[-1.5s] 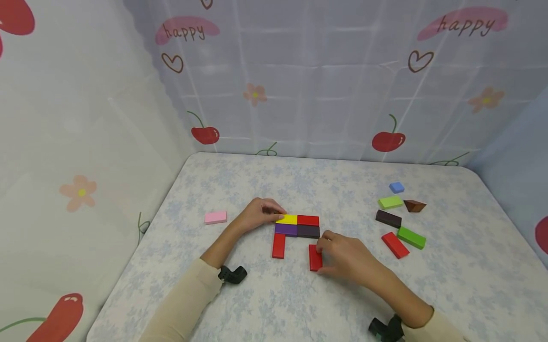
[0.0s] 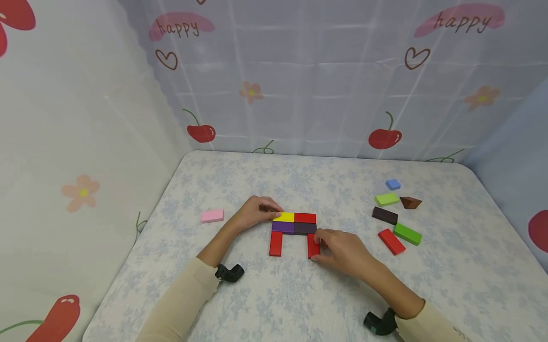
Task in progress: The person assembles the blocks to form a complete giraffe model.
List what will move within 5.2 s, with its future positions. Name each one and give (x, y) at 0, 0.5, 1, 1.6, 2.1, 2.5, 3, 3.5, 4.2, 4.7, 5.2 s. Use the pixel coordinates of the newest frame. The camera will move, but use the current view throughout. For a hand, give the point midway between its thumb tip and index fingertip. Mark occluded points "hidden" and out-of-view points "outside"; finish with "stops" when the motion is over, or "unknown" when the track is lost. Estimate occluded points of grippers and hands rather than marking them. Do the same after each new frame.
small green square block: hidden hidden (364, 262) (365, 263) (358, 259) (336, 263) (323, 265) (321, 264) stops
right hand: (317, 254) (331, 239) (364, 249) (367, 268) (362, 262) (340, 269) (327, 272) (327, 271) (322, 271) (338, 270) (350, 269)

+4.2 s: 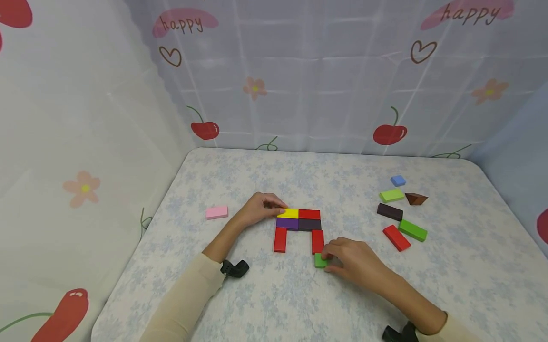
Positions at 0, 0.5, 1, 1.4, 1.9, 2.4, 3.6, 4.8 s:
small green square block: (355, 262) (355, 262) (355, 261) (336, 254) (308, 260) (297, 265) (287, 263) (279, 258)
right hand: (326, 268) (343, 266) (354, 265) (339, 260) (311, 266) (298, 269) (292, 270) (285, 263)

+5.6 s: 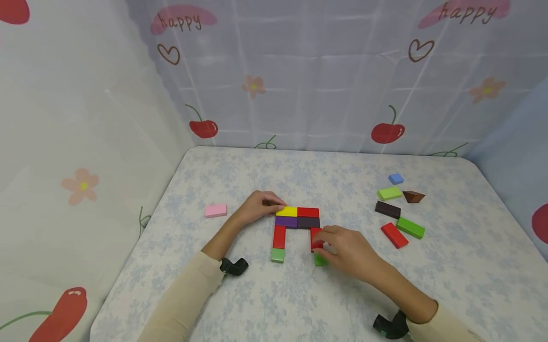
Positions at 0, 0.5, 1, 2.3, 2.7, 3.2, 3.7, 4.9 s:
right hand: (317, 250) (328, 256) (326, 263) (338, 235) (354, 214) (383, 192) (392, 195) (387, 199)

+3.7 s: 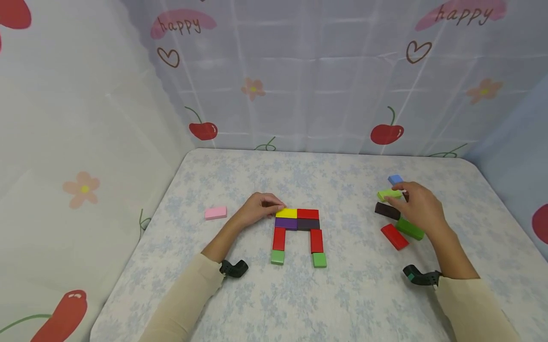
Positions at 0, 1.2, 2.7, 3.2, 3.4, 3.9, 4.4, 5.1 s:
lime green rectangular block: (390, 195) (386, 195) (343, 207) (328, 213) stops
right hand: (392, 196) (387, 200) (345, 210) (331, 219) (329, 221) (329, 222) (330, 219) (368, 190)

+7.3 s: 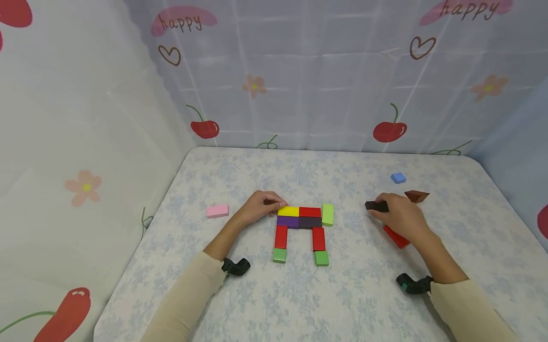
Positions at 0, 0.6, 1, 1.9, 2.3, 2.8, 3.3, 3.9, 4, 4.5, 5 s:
dark brown rectangular block: (378, 206) (371, 206) (373, 205) (354, 199) (343, 196) (341, 195) (332, 194) stops
right hand: (376, 209) (371, 213) (377, 212) (357, 203) (346, 198) (344, 190) (337, 191) (334, 192) stops

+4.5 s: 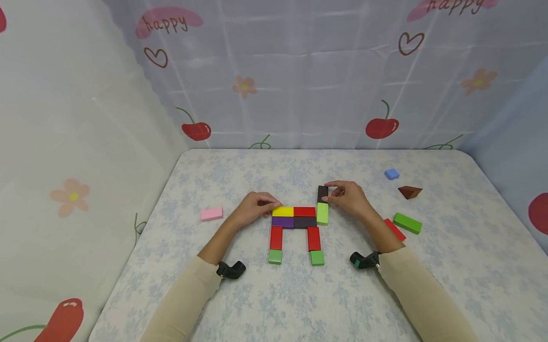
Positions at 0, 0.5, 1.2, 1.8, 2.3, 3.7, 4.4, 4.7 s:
right hand: (327, 192) (327, 193) (346, 181) (395, 200) (408, 222) (408, 233) (409, 223) (401, 219)

